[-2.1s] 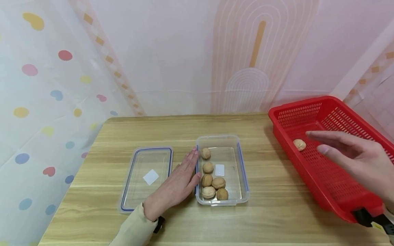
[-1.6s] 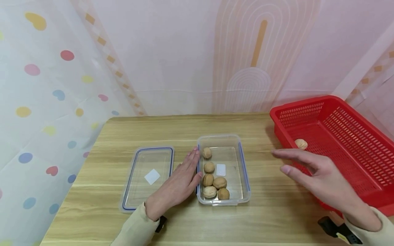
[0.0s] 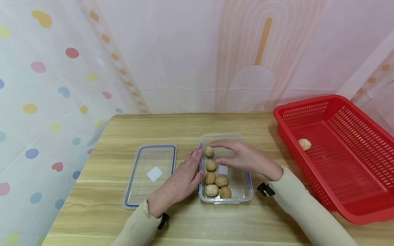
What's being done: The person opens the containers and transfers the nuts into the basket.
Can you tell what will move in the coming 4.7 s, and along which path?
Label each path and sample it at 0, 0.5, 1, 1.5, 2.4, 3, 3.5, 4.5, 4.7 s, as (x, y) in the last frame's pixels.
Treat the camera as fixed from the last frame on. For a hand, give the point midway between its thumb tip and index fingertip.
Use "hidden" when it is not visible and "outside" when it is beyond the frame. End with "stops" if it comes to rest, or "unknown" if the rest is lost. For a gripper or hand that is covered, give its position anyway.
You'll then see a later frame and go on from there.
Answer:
walnut: (209, 152) (209, 152) (209, 152) (209, 152) (209, 154) (211, 153) (212, 150) (222, 153) (226, 156)
right hand: (204, 153) (201, 153) (199, 150) (199, 150) (199, 154) (200, 152) (201, 150) (212, 154) (216, 156)

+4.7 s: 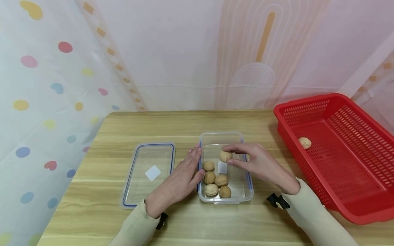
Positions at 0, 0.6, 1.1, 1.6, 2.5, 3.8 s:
walnut: (226, 156) (240, 167) (256, 171) (276, 169) (313, 145) (324, 129)
right hand: (215, 156) (231, 167) (246, 173) (265, 171) (304, 149) (311, 128)

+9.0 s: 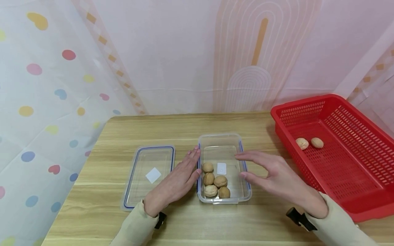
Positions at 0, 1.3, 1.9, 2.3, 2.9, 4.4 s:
walnut: (208, 167) (208, 167) (207, 167) (208, 167) (210, 166) (241, 174)
right hand: (229, 166) (196, 157) (195, 163) (197, 166) (199, 165) (232, 174)

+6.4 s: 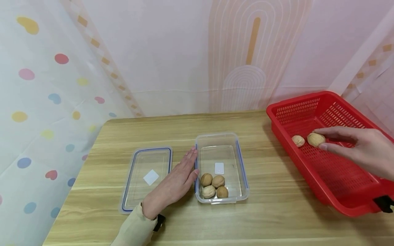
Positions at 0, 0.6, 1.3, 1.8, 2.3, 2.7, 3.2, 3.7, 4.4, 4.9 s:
walnut: (316, 139) (313, 138) (312, 144) (309, 148) stops
right hand: (308, 140) (302, 138) (300, 144) (296, 147) (296, 150) (301, 147) (307, 141) (304, 140) (275, 162) (243, 173)

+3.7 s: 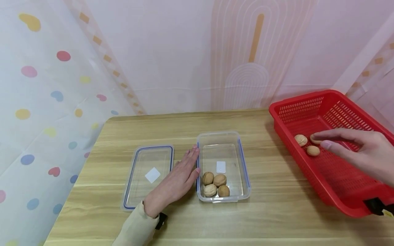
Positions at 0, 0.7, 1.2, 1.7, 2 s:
right hand: (307, 140) (277, 162) (245, 173) (217, 176) (206, 176)

